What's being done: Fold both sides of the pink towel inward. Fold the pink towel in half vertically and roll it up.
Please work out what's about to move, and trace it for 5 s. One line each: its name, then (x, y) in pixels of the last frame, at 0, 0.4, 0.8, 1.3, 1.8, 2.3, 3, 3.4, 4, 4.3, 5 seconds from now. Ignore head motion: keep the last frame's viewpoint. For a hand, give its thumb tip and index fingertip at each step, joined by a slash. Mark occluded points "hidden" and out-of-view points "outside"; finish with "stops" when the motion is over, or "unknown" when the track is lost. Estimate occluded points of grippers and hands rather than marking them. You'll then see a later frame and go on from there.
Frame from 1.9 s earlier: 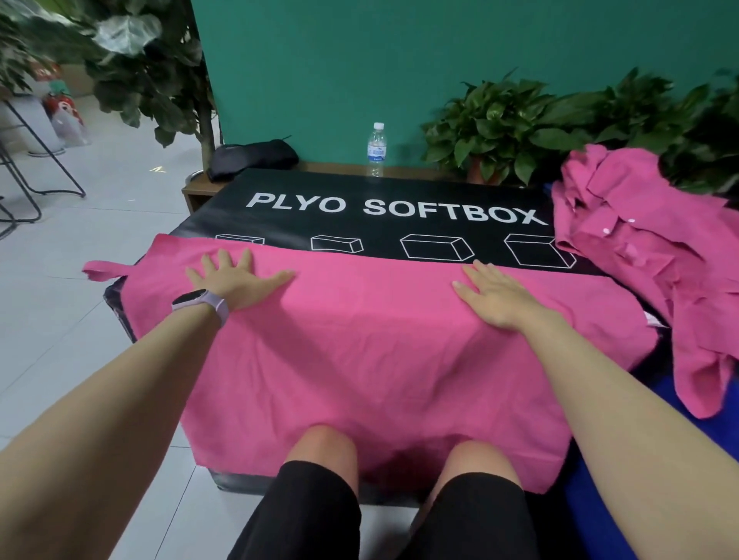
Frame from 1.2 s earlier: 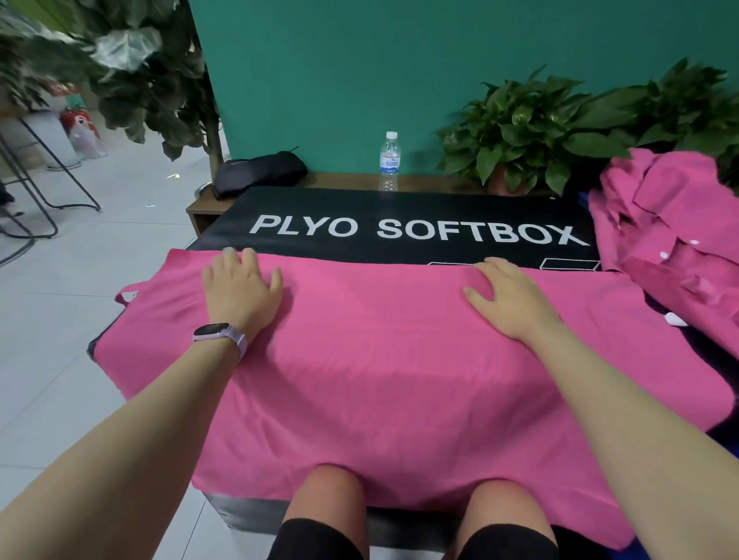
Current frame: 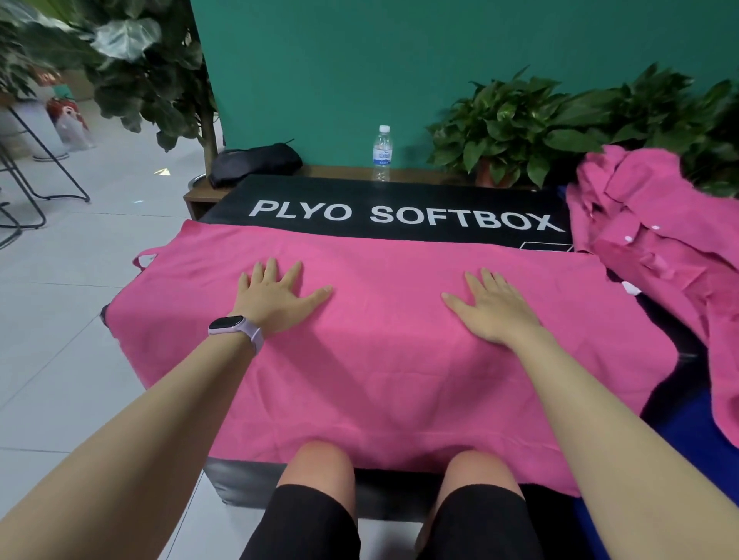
pink towel: (390, 335) (385, 312) (383, 290) (379, 283) (378, 275) (374, 289) (374, 275) (372, 267) (372, 251) (371, 254) (379, 251)
left hand: (330, 288)/(299, 263) (335, 258)/(305, 239) (338, 233)/(310, 221) (325, 217)/(307, 219) (331, 250)/(317, 243) (324, 286)/(309, 265) (330, 254)/(317, 235) (334, 239)/(322, 222) (338, 222)/(327, 207) (336, 225)/(325, 209) (359, 262)/(342, 254)
right hand: (446, 294)/(468, 270) (435, 261)/(455, 243) (428, 237)/(447, 223) (429, 223)/(443, 217) (421, 244)/(434, 240) (409, 289)/(427, 269) (405, 258)/(420, 239) (402, 243)/(418, 229) (400, 226)/(415, 213) (401, 228)/(416, 215) (427, 266)/(433, 252)

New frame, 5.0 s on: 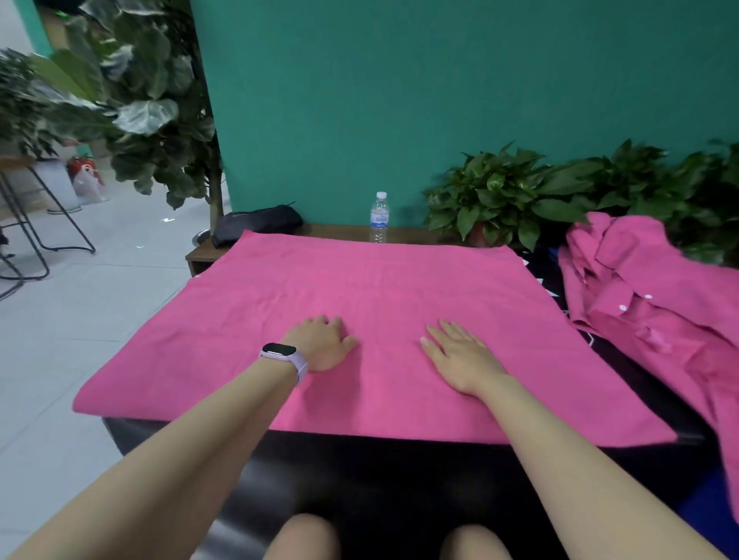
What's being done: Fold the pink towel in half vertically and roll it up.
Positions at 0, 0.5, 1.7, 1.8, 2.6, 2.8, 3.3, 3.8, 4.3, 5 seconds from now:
pink towel: (375, 323) (372, 338) (373, 337) (369, 333) (392, 305) (392, 298) (382, 293) (385, 289) (378, 291) (367, 326)
left hand: (355, 336)/(338, 324) (421, 455)/(394, 375) (379, 441)/(402, 439) (385, 438)/(396, 439) (374, 333)/(361, 334) (374, 293)/(366, 295) (363, 283)/(362, 283) (437, 307)/(436, 301) (408, 310)/(395, 289) (403, 358)/(401, 357)
right hand: (424, 339)/(430, 322) (547, 485)/(550, 397) (668, 463)/(642, 427) (676, 465)/(647, 432) (636, 345)/(635, 347) (606, 305)/(607, 308) (554, 297)/(557, 301) (459, 295)/(456, 289) (519, 303)/(534, 292) (515, 342)/(519, 324)

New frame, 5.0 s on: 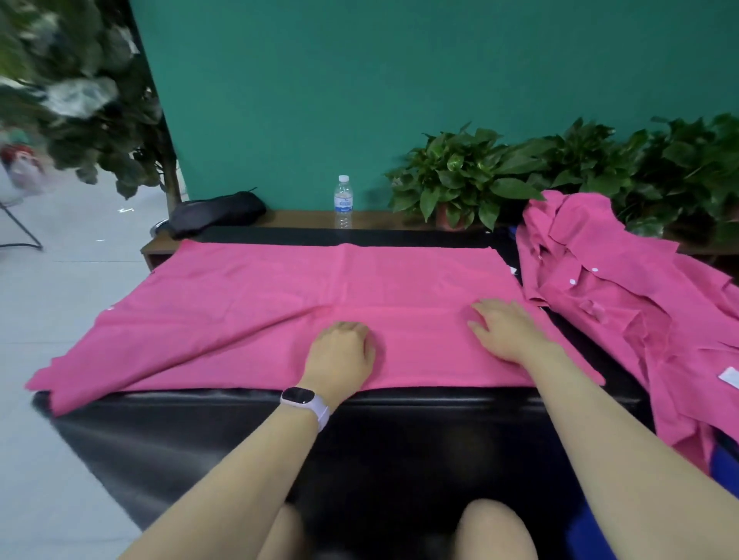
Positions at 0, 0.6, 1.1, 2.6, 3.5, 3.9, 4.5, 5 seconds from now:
pink towel: (329, 312) (332, 316) (318, 314) (327, 304) (334, 345) (324, 340) (332, 323) (331, 324)
left hand: (364, 341)/(363, 340) (203, 354)/(174, 326) (125, 400)/(117, 369) (165, 261)/(154, 274) (119, 334)/(106, 319) (117, 286)/(123, 278) (157, 269)/(152, 275) (166, 260)/(166, 262)
right hand: (473, 319)/(477, 302) (308, 316)/(302, 306) (311, 310)/(309, 310) (323, 268)/(330, 272) (342, 313)/(345, 313) (340, 264)/(339, 265) (334, 268)/(335, 269) (335, 257)/(342, 260)

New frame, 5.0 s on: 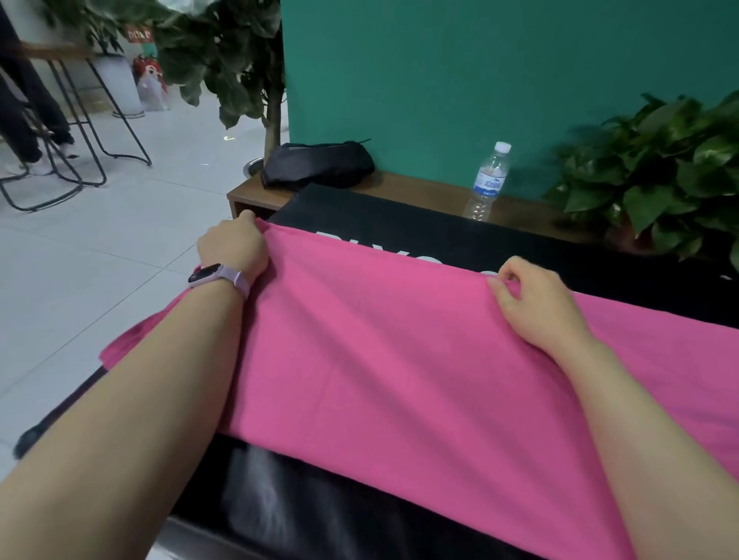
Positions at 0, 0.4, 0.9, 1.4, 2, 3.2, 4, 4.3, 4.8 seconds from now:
pink towel: (462, 387) (464, 375) (456, 372) (454, 373) (456, 364) (501, 367) (525, 438) (509, 443) (455, 425)
left hand: (250, 229)/(249, 229) (250, 213)/(244, 223) (253, 215)/(247, 227) (257, 216)/(247, 231) (452, 309)/(457, 280) (384, 309)/(381, 281) (195, 397)/(127, 359) (393, 427)/(384, 367) (694, 537)/(653, 443)
right hand: (492, 281)/(501, 288) (481, 276)/(492, 287) (483, 270)/(493, 283) (485, 265)/(495, 276) (481, 264)/(491, 269) (428, 305)/(417, 286) (388, 460)/(406, 393) (417, 470)/(411, 411) outside

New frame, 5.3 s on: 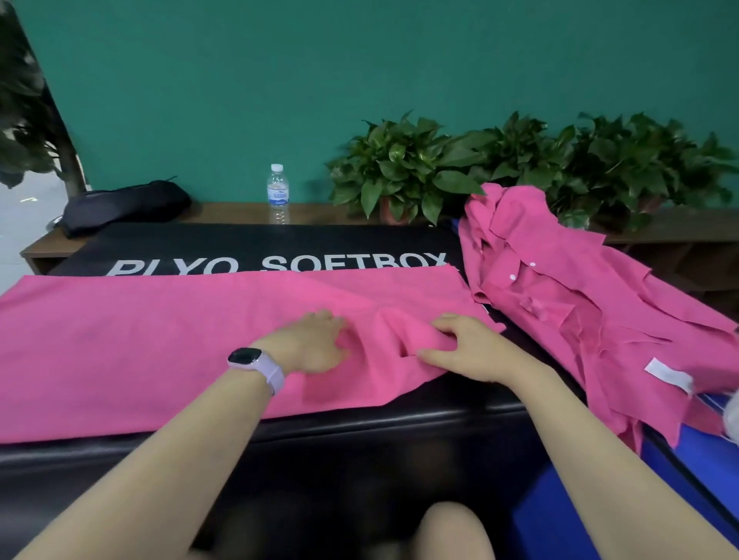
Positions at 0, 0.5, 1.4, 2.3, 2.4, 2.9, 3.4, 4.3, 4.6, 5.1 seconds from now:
pink towel: (237, 344) (291, 331) (329, 332) (334, 336) (332, 337) (327, 342) (315, 345) (318, 330) (325, 327) (342, 319)
left hand: (347, 345)/(346, 328) (383, 249)/(357, 279) (382, 277)/(378, 279) (368, 264)/(370, 263) (363, 265)/(365, 266) (342, 267)/(348, 268) (335, 258)/(329, 265) (447, 280)/(442, 269) (441, 275)/(439, 266) (442, 275)/(441, 267)
right hand: (416, 352)/(424, 335) (438, 264)/(441, 261) (424, 291)/(428, 294) (443, 255)/(442, 248) (450, 256)/(449, 243) (451, 261)/(454, 255) (451, 260)/(455, 254) (462, 240)/(461, 257) (462, 247)/(455, 263) (501, 283)/(492, 277)

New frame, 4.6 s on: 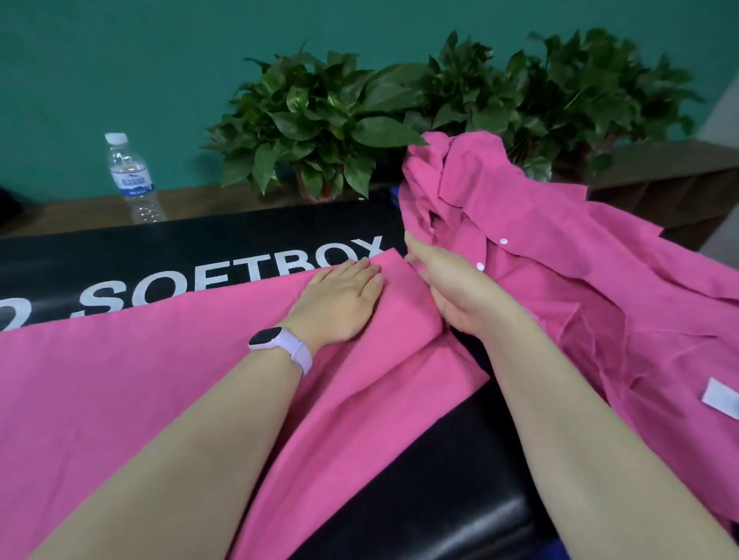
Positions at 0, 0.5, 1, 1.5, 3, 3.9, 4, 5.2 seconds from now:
pink towel: (196, 398) (213, 390) (241, 406) (233, 401) outside outside outside (112, 372)
left hand: (377, 279)/(375, 262) (378, 279)/(377, 263) (413, 310)/(388, 268) (423, 320)/(400, 267) outside outside outside (167, 265)/(115, 299)
right hand: (401, 234)/(397, 256) (470, 300)/(453, 284) (498, 373)/(497, 355) (365, 360)/(364, 331) outside/(381, 441) outside/(456, 468) outside/(456, 468) (409, 245)/(410, 248)

